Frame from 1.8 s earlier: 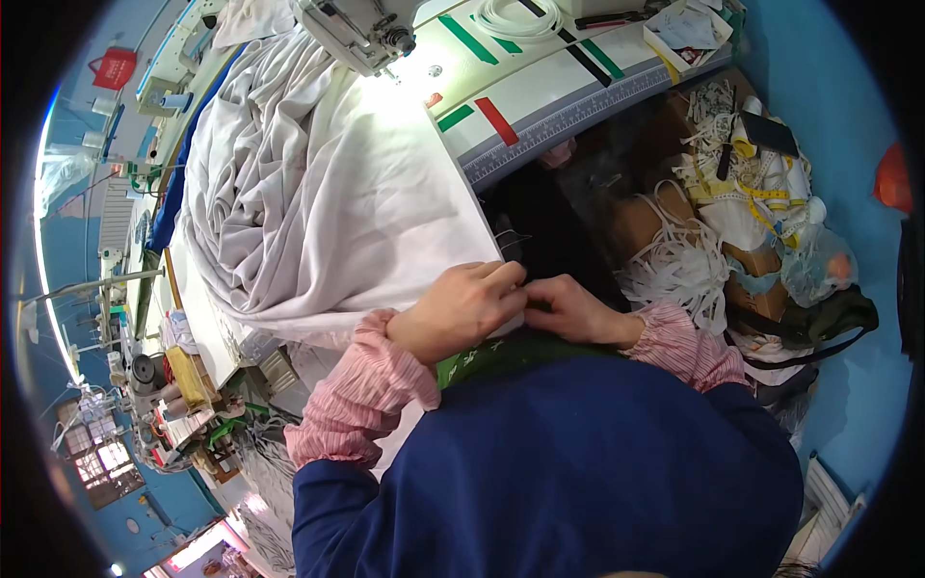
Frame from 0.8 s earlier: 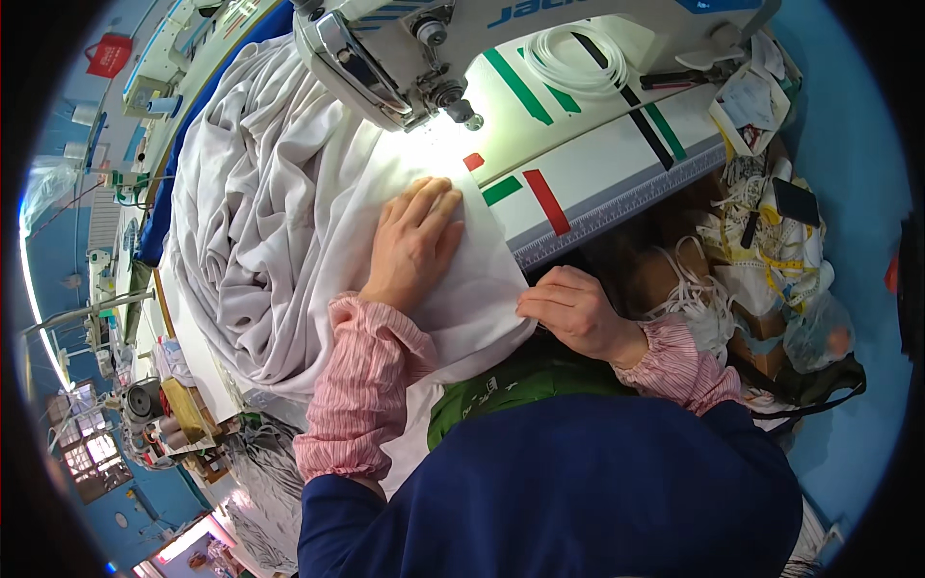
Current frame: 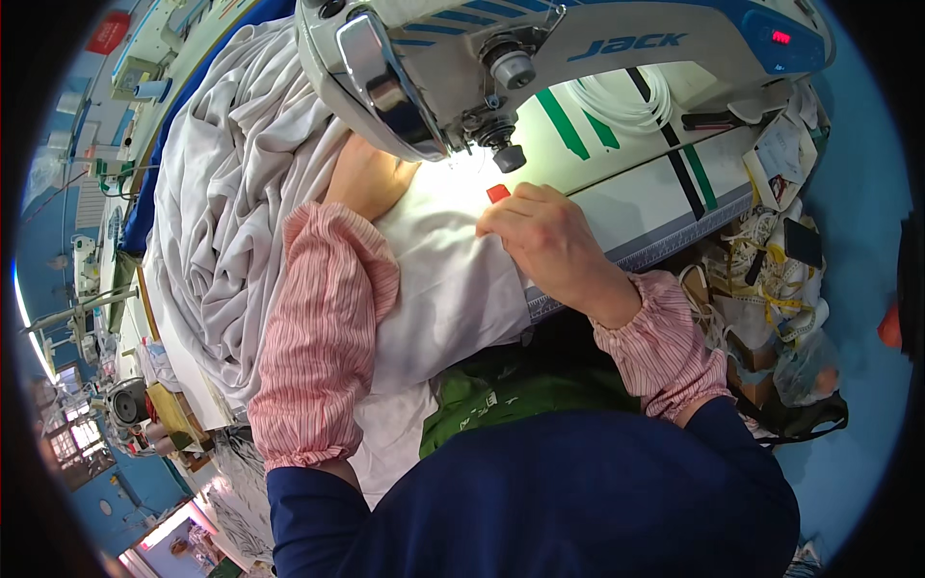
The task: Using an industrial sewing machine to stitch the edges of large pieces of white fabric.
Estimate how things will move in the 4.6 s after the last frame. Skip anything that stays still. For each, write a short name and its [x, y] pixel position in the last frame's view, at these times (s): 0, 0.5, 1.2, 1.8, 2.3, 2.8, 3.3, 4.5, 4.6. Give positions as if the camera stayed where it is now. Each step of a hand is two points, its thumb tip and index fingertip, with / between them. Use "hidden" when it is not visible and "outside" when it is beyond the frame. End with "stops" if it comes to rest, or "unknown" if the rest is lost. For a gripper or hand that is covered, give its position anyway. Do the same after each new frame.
large white fabric sheet: [289, 202] [255, 220] [327, 263] [310, 295] [300, 277] [286, 284] [289, 287] [304, 292] [303, 291]
left hand: [420, 147]/[423, 120] [363, 108]/[371, 86] [367, 318]/[350, 285] [335, 375]/[330, 368] [335, 358]/[326, 348] [331, 383]/[320, 372] [309, 389]/[298, 379] [268, 382]/[262, 378] [267, 381]/[261, 378]
right hand: [507, 235]/[490, 232] [468, 223]/[459, 190] [508, 372]/[507, 376] [530, 308]/[510, 322] [421, 350]/[390, 320] [417, 344]/[419, 338] [447, 337]/[445, 325] [545, 343]/[573, 327] [549, 344]/[578, 330]

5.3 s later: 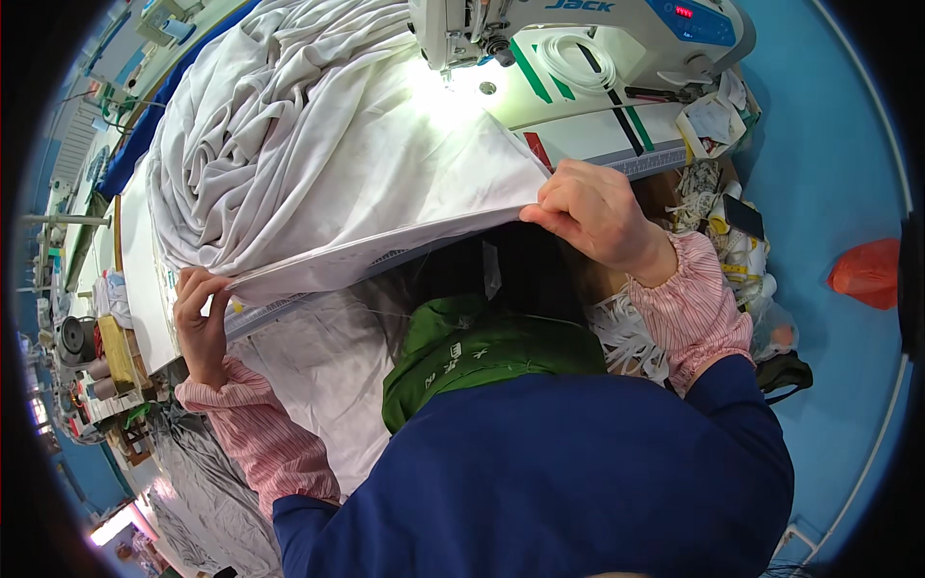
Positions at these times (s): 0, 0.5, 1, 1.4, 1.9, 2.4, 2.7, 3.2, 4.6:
large white fabric sheet: [327, 150] [332, 179] [340, 182] [359, 168] [364, 164] [349, 160] [346, 158] [343, 156] [311, 156]
left hand: [228, 291]/[224, 285] [247, 342]/[244, 337] [475, 279]/[487, 242] [484, 277]/[500, 261] [472, 278]/[493, 258] [480, 301]/[494, 282] [479, 292]/[490, 271] [466, 178]/[465, 140] [410, 130]/[408, 125]
right hand: [526, 216]/[554, 211] [520, 269]/[517, 260] [516, 269]/[515, 265] [528, 268]/[533, 258] [534, 259]/[530, 245] [524, 282]/[518, 271] [522, 280]/[515, 270] [517, 281]/[514, 271] [738, 26]/[726, 29]

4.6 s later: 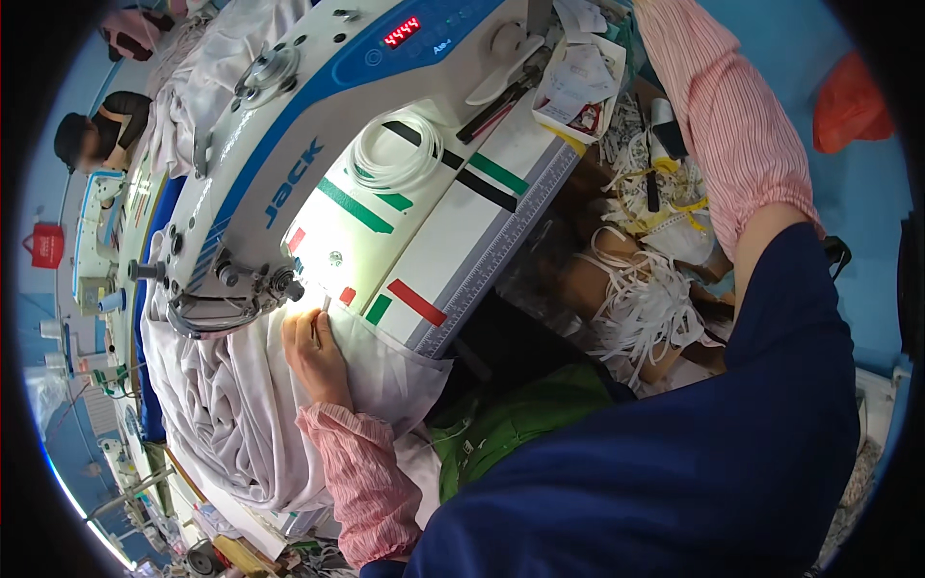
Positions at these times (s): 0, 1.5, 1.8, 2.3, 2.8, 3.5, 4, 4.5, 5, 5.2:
large white fabric sheet: [267, 397] [267, 383] [254, 393] [250, 389] [246, 389] [240, 426] [258, 394] [252, 382] [270, 405] [243, 387]
left hand: [320, 318]/[316, 314] [327, 307]/[326, 308] [329, 382]/[328, 383] [331, 372]/[331, 373] [314, 386]/[313, 389] [298, 445]/[300, 440] [281, 422]/[277, 415] [310, 385]/[312, 383] [227, 454]/[217, 441] [281, 414]/[269, 400]
right hand: outside outside outside [336, 327]/[317, 324] [344, 280]/[342, 275] [346, 400]/[353, 370] [337, 395]/[348, 383] [339, 375]/[346, 369] [409, 338]/[414, 317] [351, 414]/[335, 375]

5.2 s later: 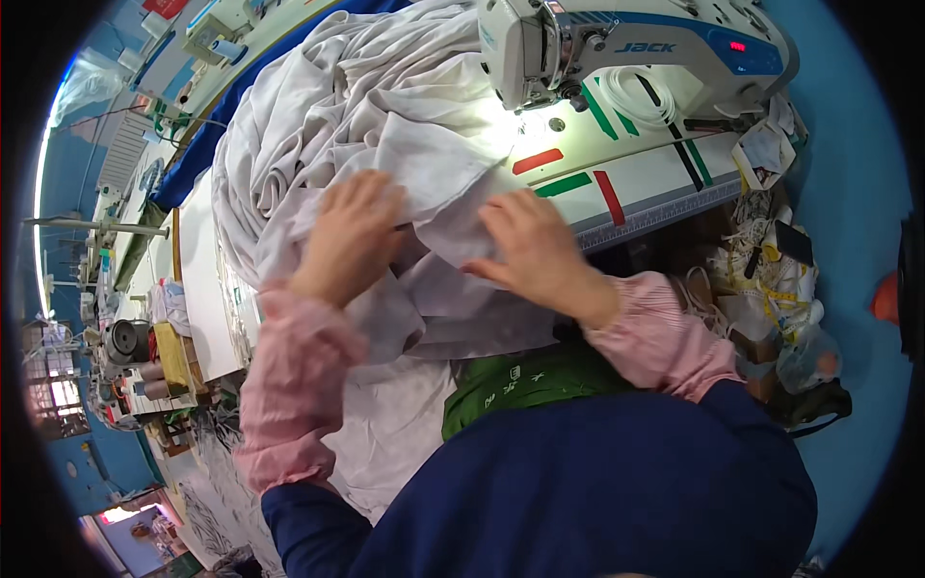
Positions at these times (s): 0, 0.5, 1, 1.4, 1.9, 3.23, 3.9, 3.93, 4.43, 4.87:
large white fabric sheet: [379, 166] [383, 184] [381, 203] [357, 168] [366, 176] [373, 184] [388, 126] [384, 128] [363, 103] [389, 123]
left hand: [392, 219]/[396, 196] [407, 287]/[405, 280] [205, 249]/[202, 242] [405, 230]/[405, 198] [398, 256]/[411, 246] [213, 231]/[212, 226] [447, 181]/[410, 185] [448, 184]/[413, 184] [477, 143]/[470, 167] [487, 134]/[477, 141]
right hand: [473, 260]/[487, 214] [474, 306]/[476, 297] [664, 192]/[667, 193] [449, 241]/[448, 190] [466, 250]/[474, 248] [640, 201]/[637, 189] [510, 198]/[498, 171] [505, 198]/[493, 173] [399, 321]/[388, 310] [558, 231]/[547, 218]

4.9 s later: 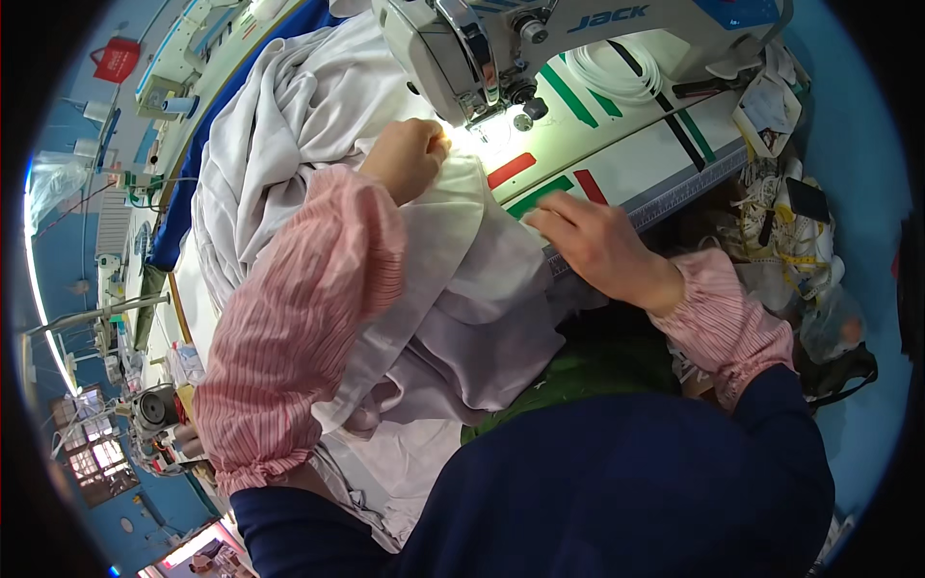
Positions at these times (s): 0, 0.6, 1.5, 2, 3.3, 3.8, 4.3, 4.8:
large white fabric sheet: [340, 162] [342, 175] [338, 155] [323, 154] [323, 161] [325, 161] [317, 169] [422, 231]
left hand: [452, 145]/[444, 154] [465, 160]/[457, 148] [455, 137]/[455, 123] [447, 120]/[458, 106] [454, 132]/[455, 117] [457, 129]/[464, 103] [455, 130]/[464, 106] [433, 179]/[423, 135]
right hand: [547, 246]/[533, 234] [507, 191]/[495, 187] [517, 170]/[504, 170] [515, 117]/[526, 106] [552, 98]/[552, 92] [499, 137]/[502, 134] [536, 139]/[526, 129] [572, 276]/[564, 262]

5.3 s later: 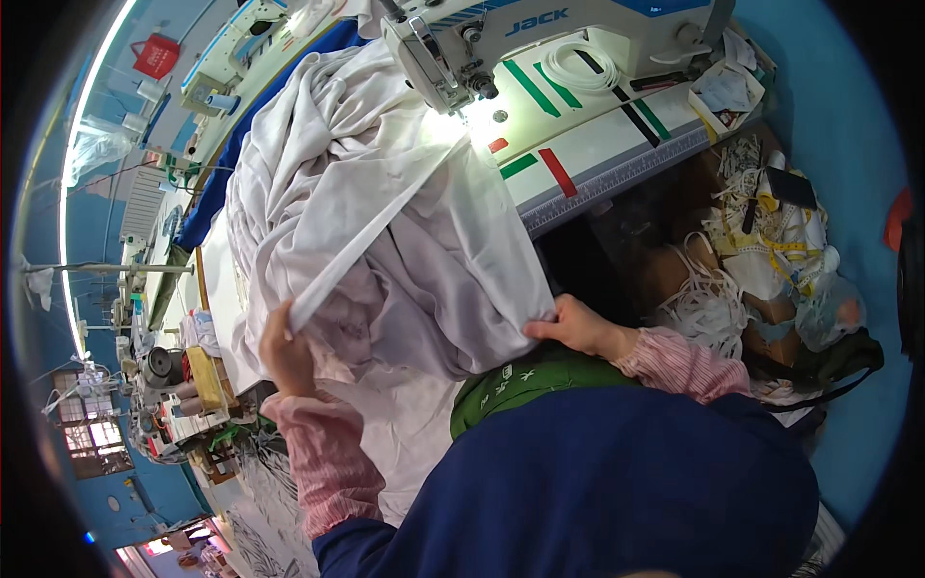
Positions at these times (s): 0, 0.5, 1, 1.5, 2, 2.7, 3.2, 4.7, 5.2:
large white fabric sheet: [373, 224] [412, 286] [423, 299] [421, 296] [409, 264] [389, 213] [381, 184] [412, 213] [377, 197]
left hand: [295, 327]/[292, 302] [555, 407]/[544, 407] [567, 431]/[566, 423] [554, 438]/[553, 429] [577, 411]/[576, 406] [487, 201]/[489, 178] [464, 159]/[464, 141] [396, 100]/[397, 88] [334, 224]/[322, 209]
right hand: [526, 329]/[523, 328] [573, 403]/[570, 397] [598, 426]/[592, 411] [585, 351]/[577, 344] [591, 359]/[585, 353] [581, 325]/[577, 319] [561, 277]/[562, 272] [496, 166]/[481, 165] [446, 259]/[440, 241]

